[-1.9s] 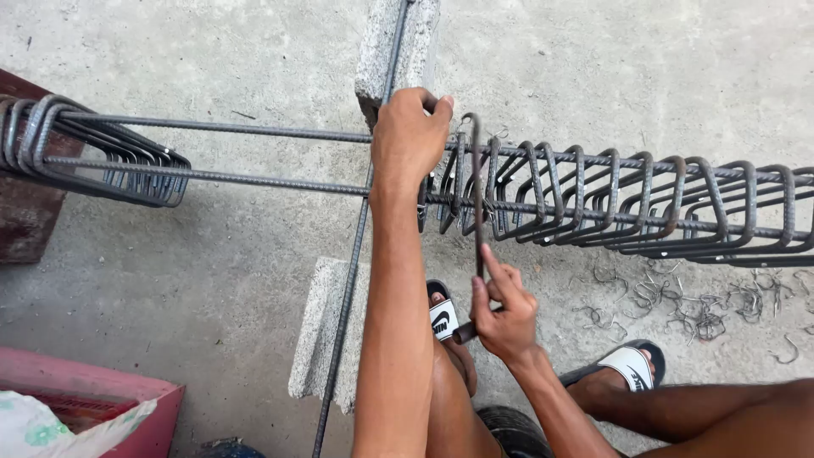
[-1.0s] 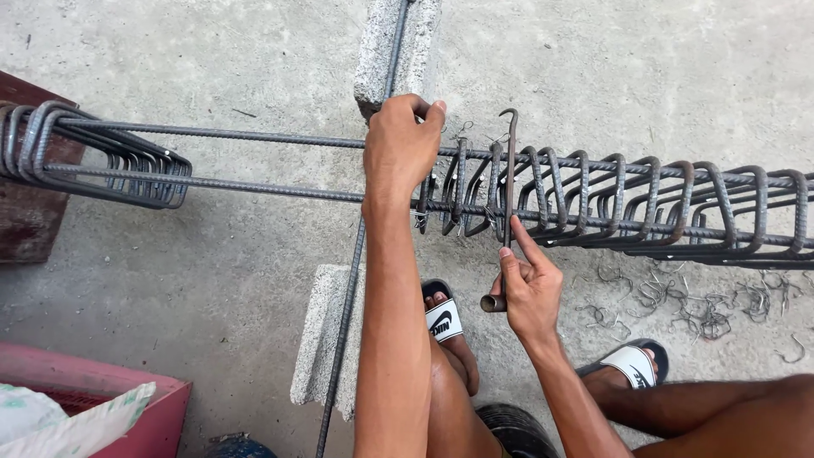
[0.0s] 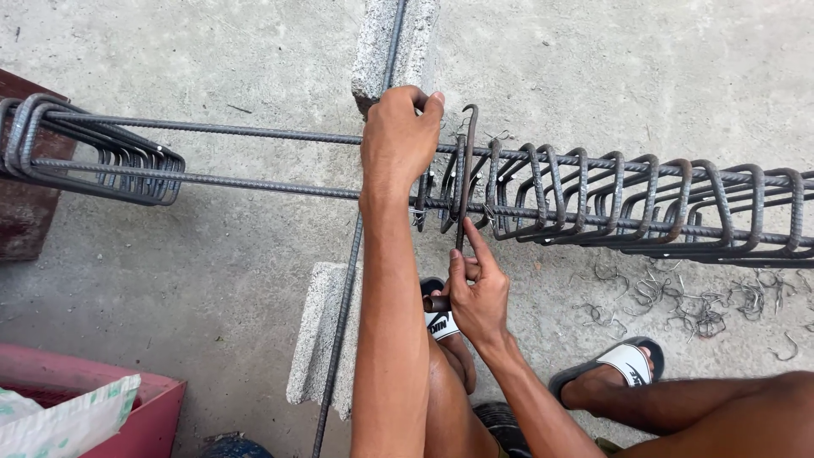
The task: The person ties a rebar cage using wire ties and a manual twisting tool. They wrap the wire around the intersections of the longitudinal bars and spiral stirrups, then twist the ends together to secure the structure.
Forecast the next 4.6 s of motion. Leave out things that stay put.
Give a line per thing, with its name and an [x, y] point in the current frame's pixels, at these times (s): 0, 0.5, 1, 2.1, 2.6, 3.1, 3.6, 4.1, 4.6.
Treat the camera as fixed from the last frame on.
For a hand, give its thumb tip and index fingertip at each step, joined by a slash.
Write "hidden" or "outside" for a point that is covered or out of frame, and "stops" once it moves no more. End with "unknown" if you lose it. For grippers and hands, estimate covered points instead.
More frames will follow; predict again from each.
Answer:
T-handled metal twisting hook: [463, 207] [527, 206] [518, 198] [674, 246] [546, 307] [558, 287] [557, 290] [551, 294] [542, 303]
left hand: [439, 103]/[438, 118] [456, 113]/[448, 129] [456, 115]/[450, 130] [491, 228]/[466, 208] [464, 202]/[474, 203] [479, 202]/[477, 208] [500, 209]/[483, 210] [489, 202]/[484, 202] [500, 191]/[483, 200]
right hand: [452, 257]/[463, 219] [523, 247]/[533, 214] [518, 237]/[525, 202] [684, 314]/[688, 261] [600, 379]/[589, 326] [613, 374]/[604, 309] [610, 370]/[599, 312] [597, 369]/[586, 318] [583, 371]/[571, 326]

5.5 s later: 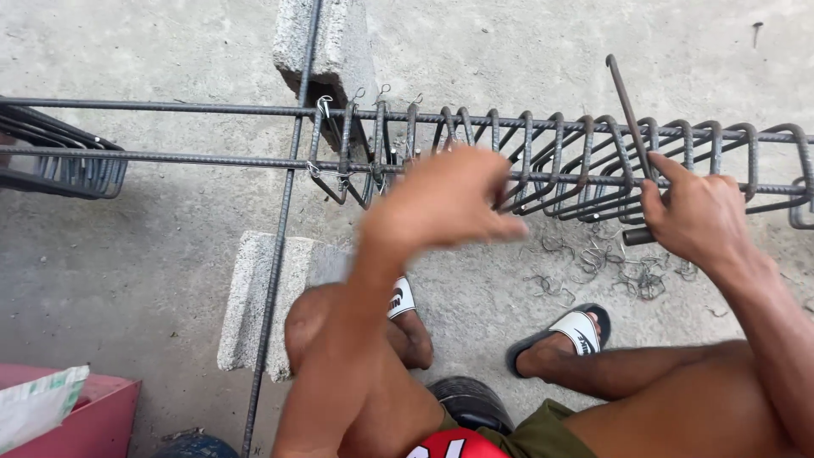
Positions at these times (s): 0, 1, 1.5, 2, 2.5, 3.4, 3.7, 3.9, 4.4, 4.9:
T-handled metal twisting hook: [639, 144] [606, 107] [613, 114] [616, 108] [623, 114] [653, 149] [649, 159] [672, 134] stops
short tie wire: hidden hidden hidden hidden hidden [550, 292] [567, 279] [586, 248] [592, 205] [601, 146]
left hand: [520, 234]/[495, 214] [546, 308]/[543, 310] [544, 317]/[543, 319] [527, 304]/[530, 284] [528, 291]/[531, 283] [545, 299]/[545, 295] [567, 287]/[562, 288] [588, 258]/[577, 263] [597, 163]/[599, 156] [604, 143]/[587, 164]
right hand: [653, 180]/[660, 154] [620, 194]/[638, 146] [623, 196]/[640, 154] [619, 189]/[632, 156] [620, 185]/[633, 163] [626, 186]/[646, 171] [622, 184]/[645, 168] [651, 167]/[659, 144] [617, 144]/[586, 145] [606, 151]/[590, 181]

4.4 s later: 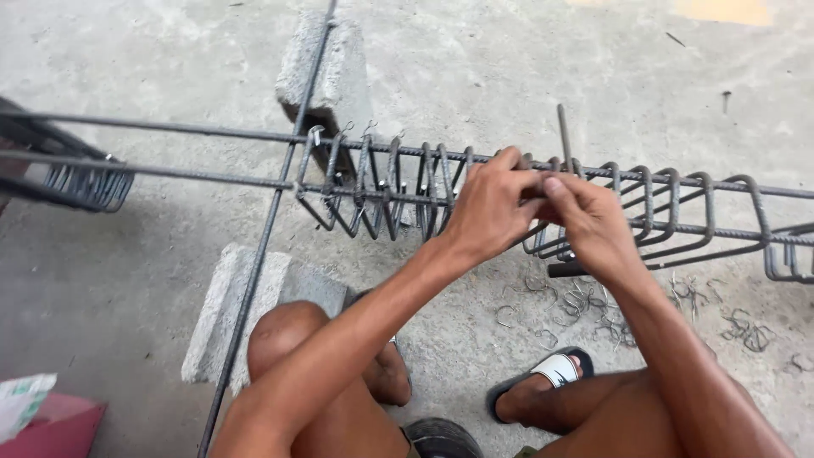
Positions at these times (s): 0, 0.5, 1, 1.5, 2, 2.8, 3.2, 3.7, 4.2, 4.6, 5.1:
short tie wire: [540, 239] [536, 184] [535, 183] [530, 192] [540, 199] [527, 183] [525, 183] [525, 210] [530, 223] stops
left hand: [544, 200]/[545, 194] [533, 181]/[525, 200] [523, 178]/[520, 211] [509, 196]/[499, 228] [553, 215]/[539, 230] [515, 171]/[520, 203] [508, 179]/[508, 203] [516, 199]/[502, 228] [527, 212]/[510, 237] [520, 204]/[502, 236] [528, 199]/[515, 221]
right hand: [553, 183]/[529, 183] [541, 189]/[530, 215] [526, 200]/[523, 192] [554, 190]/[547, 190] [544, 193]/[534, 189] [539, 200]/[543, 184] [539, 197]/[540, 180] [545, 230]/[534, 219] [537, 228]/[544, 261] [536, 218]/[544, 250] [531, 208]/[535, 247]

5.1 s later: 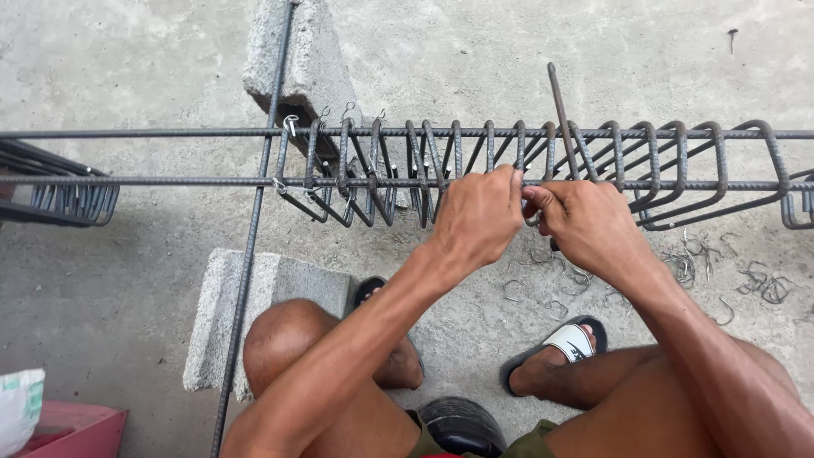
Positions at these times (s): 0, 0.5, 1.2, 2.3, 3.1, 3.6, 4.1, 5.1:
short tie wire: [524, 200] [524, 186] [543, 228] [525, 207] [520, 202] [522, 210] [544, 251] [519, 216]
left hand: [522, 176]/[511, 200] [524, 163]/[518, 173] [536, 232]/[518, 258] [522, 198]/[504, 232] [506, 194]/[483, 228] [514, 200]/[500, 232] [526, 261]/[521, 268] [513, 211]/[500, 229]
right hand: [527, 185]/[534, 225] [537, 204]/[537, 197] [588, 234]/[554, 219] [535, 195]/[553, 209] [552, 210]/[543, 208] [527, 225]/[536, 232] [548, 261]/[575, 285] [525, 215]/[541, 244]

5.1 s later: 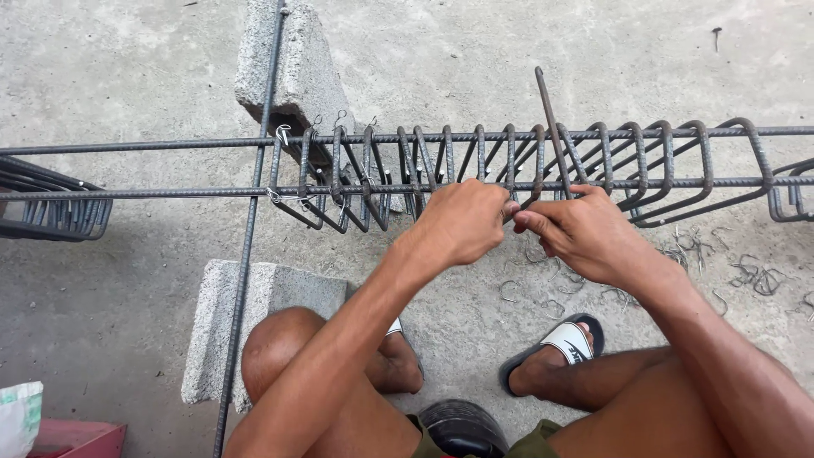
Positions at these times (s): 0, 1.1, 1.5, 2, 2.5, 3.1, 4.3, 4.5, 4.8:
short tie wire: [514, 214] [520, 196] [523, 204] [521, 192] [504, 205] [508, 193] [508, 174] [498, 182] [487, 173]
left hand: [508, 208]/[495, 227] [521, 182]/[503, 205] [522, 195]/[502, 229] [510, 181]/[486, 207] [494, 194]/[466, 223] [501, 176]/[494, 217] [393, 124]/[380, 149] [417, 144]/[408, 165] [426, 163]/[423, 165]
right hand: [519, 212]/[537, 241] [556, 214]/[530, 215] [529, 218]/[539, 212] [534, 204]/[533, 192] [555, 208]/[519, 195] [520, 181]/[544, 201] [547, 200]/[545, 186] [536, 212]/[538, 206] [531, 200]/[529, 194]

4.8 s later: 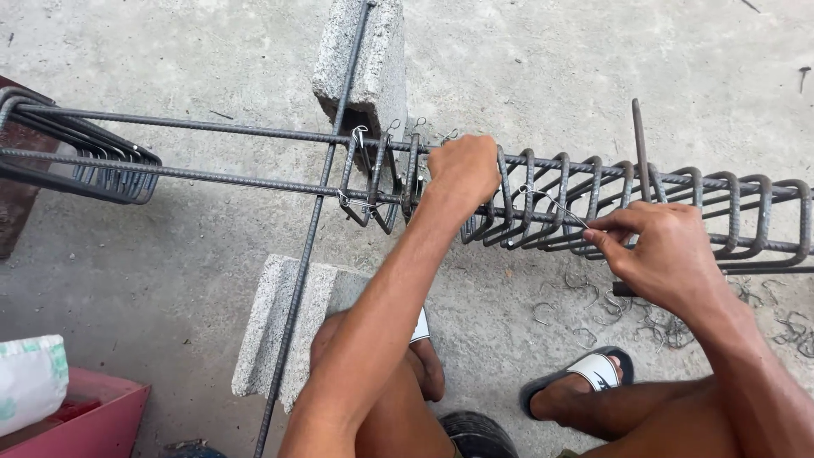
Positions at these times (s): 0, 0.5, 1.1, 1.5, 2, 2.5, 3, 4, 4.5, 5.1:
short tie wire: [552, 200] [546, 202] [546, 206] [545, 207] [542, 201] [518, 194] [518, 194] [512, 204] hidden hidden
left hand: [481, 176]/[477, 177] [479, 175]/[467, 173] [485, 174]/[466, 172] [485, 172]/[466, 171] [448, 123]/[441, 127] [487, 136]/[457, 142] [487, 164]/[472, 159] [455, 119]/[457, 116] [469, 128]/[461, 137] [454, 148]/[446, 154]
right hand: [596, 236]/[595, 228] [592, 235]/[593, 231] [590, 239]/[592, 236] [589, 240]/[590, 238] [573, 235]/[575, 228] [552, 223]/[559, 222] [555, 224]/[561, 222] [521, 206]/[530, 207] [489, 173]/[498, 175] [489, 171]/[498, 173]

